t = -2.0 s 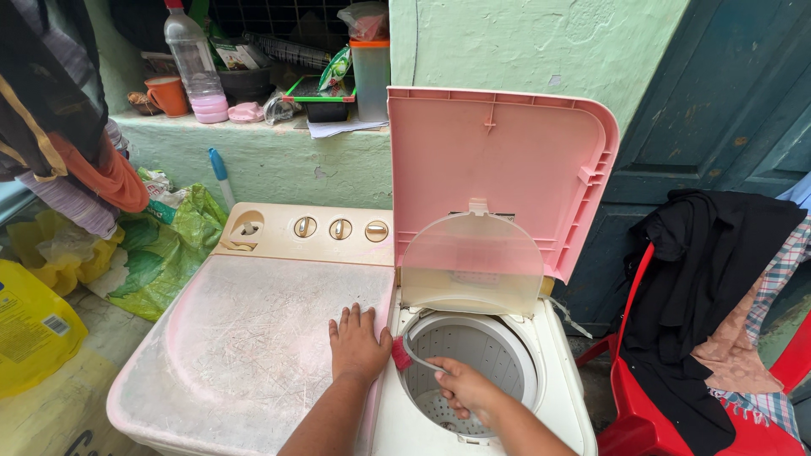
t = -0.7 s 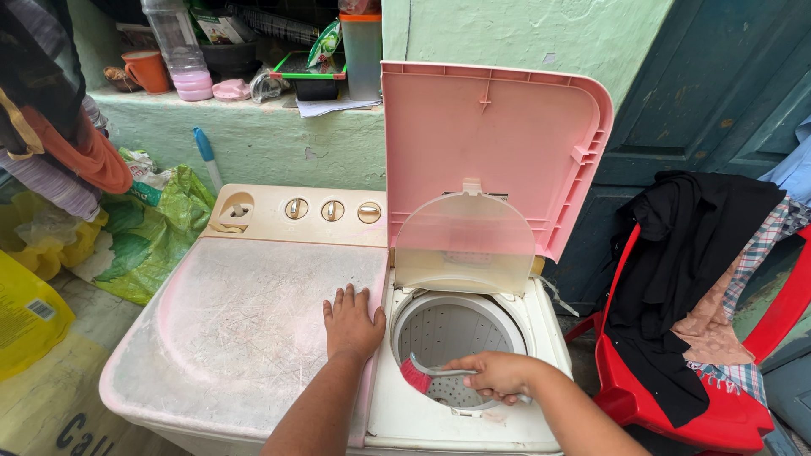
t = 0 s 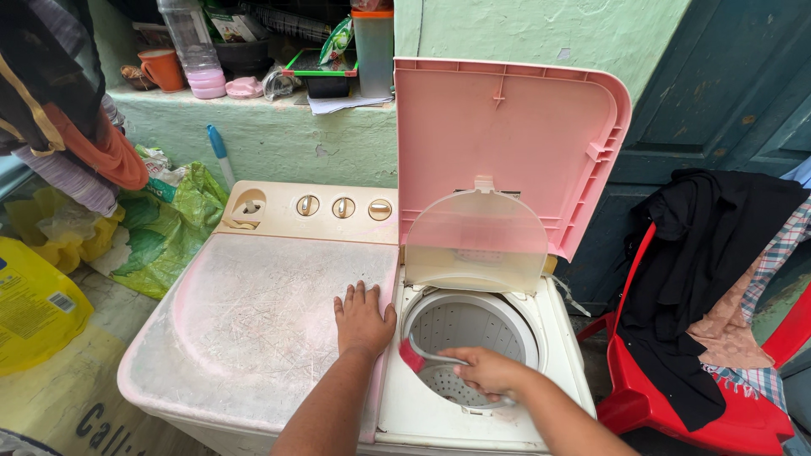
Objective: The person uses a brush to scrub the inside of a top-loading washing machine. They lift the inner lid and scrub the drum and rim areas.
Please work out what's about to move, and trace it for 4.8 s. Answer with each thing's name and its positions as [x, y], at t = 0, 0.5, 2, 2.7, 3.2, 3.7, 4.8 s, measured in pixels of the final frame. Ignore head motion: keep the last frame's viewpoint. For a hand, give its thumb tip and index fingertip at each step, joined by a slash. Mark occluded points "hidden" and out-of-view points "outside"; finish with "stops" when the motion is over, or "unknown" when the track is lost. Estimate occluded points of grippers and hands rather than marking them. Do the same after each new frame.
grey scrub brush with red bristles: [432, 357] [433, 356] [426, 340] [434, 360] [426, 338] stops
right hand: [457, 372]/[443, 355] [460, 365]/[444, 350] [443, 363]/[432, 349] [462, 374]/[449, 360] [445, 358]/[440, 344] [432, 353]/[426, 340] [438, 362]/[434, 349]

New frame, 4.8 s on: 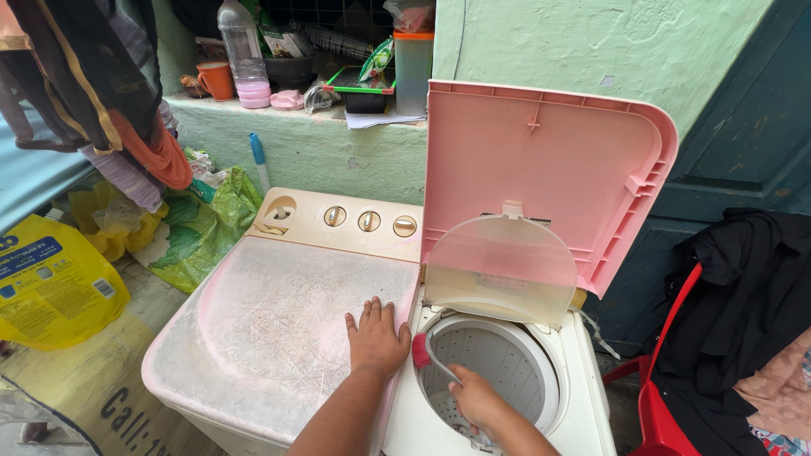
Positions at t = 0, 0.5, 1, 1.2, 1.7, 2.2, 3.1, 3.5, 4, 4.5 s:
grey scrub brush with red bristles: [436, 362] [440, 368] [439, 378] [458, 379] [443, 363] [443, 368] [435, 335] [448, 393] [457, 402] [443, 389]
right hand: [452, 389]/[449, 374] [454, 393]/[449, 377] [458, 405]/[448, 388] [478, 401]/[468, 388] [459, 386]/[453, 371] [455, 390]/[450, 375] [444, 351]/[441, 345] [477, 404]/[465, 395] [487, 413]/[469, 404] [472, 398]/[458, 389]

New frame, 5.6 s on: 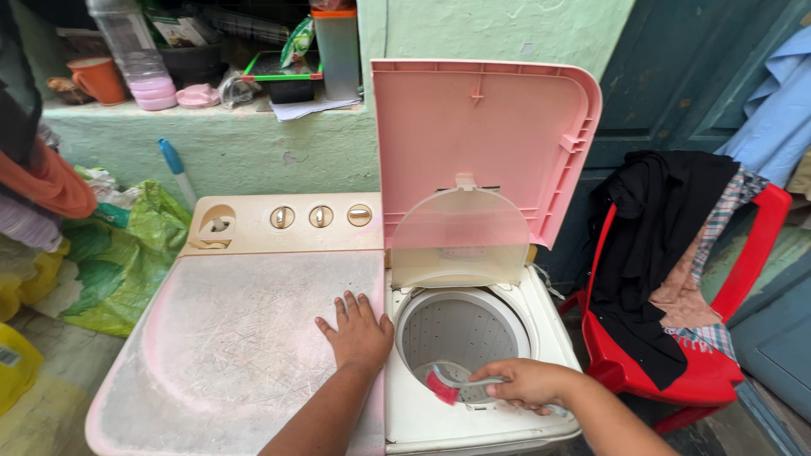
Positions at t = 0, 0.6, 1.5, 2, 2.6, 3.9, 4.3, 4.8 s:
grey scrub brush with red bristles: [463, 385] [513, 406] [486, 399] [482, 406] [533, 410] [553, 328] [559, 337] [554, 344]
right hand: [488, 393]/[471, 382] [541, 420]/[520, 403] [516, 409]/[495, 393] [508, 407]/[511, 407] [558, 406]/[573, 420] [569, 339]/[560, 327] [575, 343]/[569, 340] [573, 356]/[564, 346]

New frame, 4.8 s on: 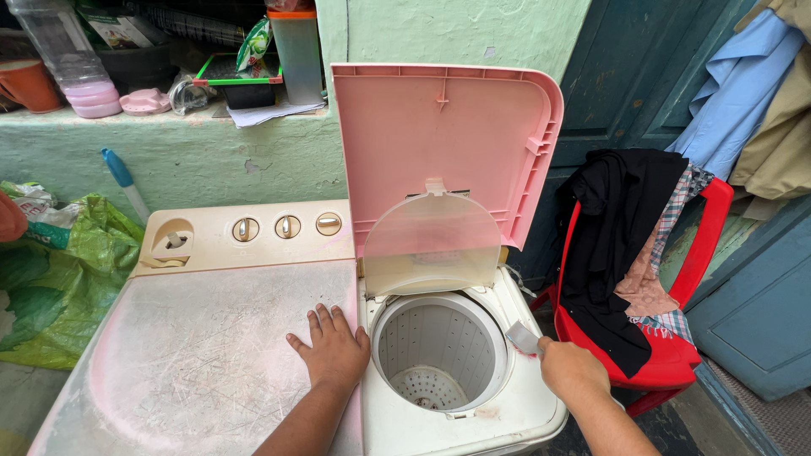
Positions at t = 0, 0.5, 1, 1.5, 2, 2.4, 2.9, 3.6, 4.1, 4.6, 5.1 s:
grey scrub brush with red bristles: [532, 345] [522, 325] [508, 320] [503, 322] [502, 321] [499, 318] [496, 316] [495, 301] [509, 380] [460, 414] [527, 312]
right hand: [551, 356]/[542, 346] [538, 335]/[521, 324] [523, 335]/[512, 326] [517, 337]/[510, 332] [512, 335]/[506, 328] [511, 336]/[502, 320] [505, 331]/[501, 327] [512, 317]/[498, 297] [525, 382]/[511, 372] [474, 421]/[464, 410] [540, 325]/[533, 313]

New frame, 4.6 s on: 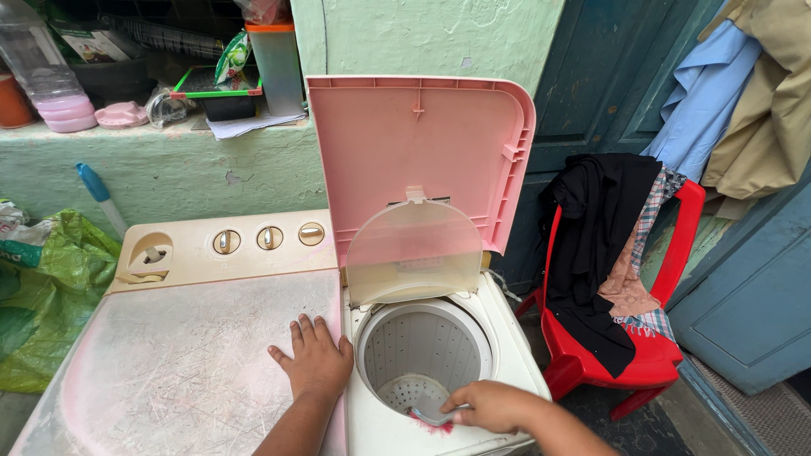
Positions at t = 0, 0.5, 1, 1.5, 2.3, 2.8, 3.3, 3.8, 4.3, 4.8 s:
grey scrub brush with red bristles: [445, 415] [508, 312] [497, 331] [476, 331] [519, 330] [502, 391] [491, 403] [447, 409] [447, 411] [463, 409]
right hand: [459, 421]/[449, 412] [520, 324]/[514, 313] [506, 340]/[504, 334] [498, 340]/[484, 336] [531, 340]/[529, 335] [510, 395]/[502, 384] [507, 400]/[500, 392] [467, 414]/[457, 404] [472, 411]/[459, 405] [477, 414]/[464, 409]

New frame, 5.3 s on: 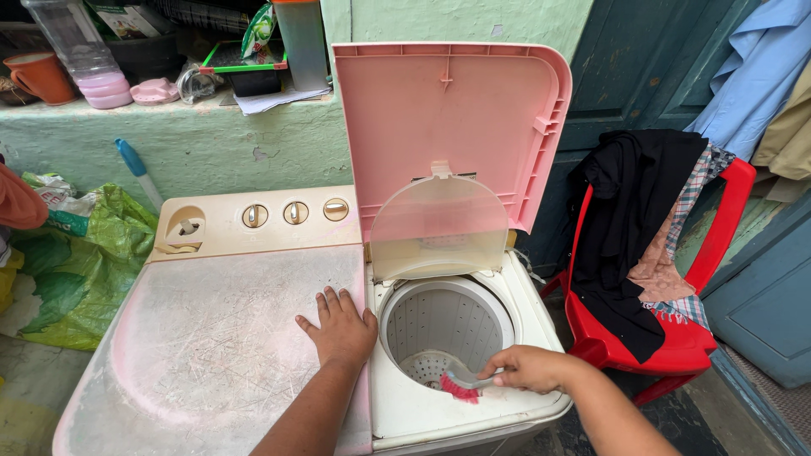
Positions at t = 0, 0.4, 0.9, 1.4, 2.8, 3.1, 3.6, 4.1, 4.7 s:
right hand: [492, 385]/[477, 380] [494, 384]/[480, 380] [488, 384]/[475, 380] [501, 388]/[487, 381] [493, 388]/[477, 384] [503, 387]/[488, 382] [488, 385]/[475, 380] [475, 386]/[464, 382] [503, 391]/[487, 377]

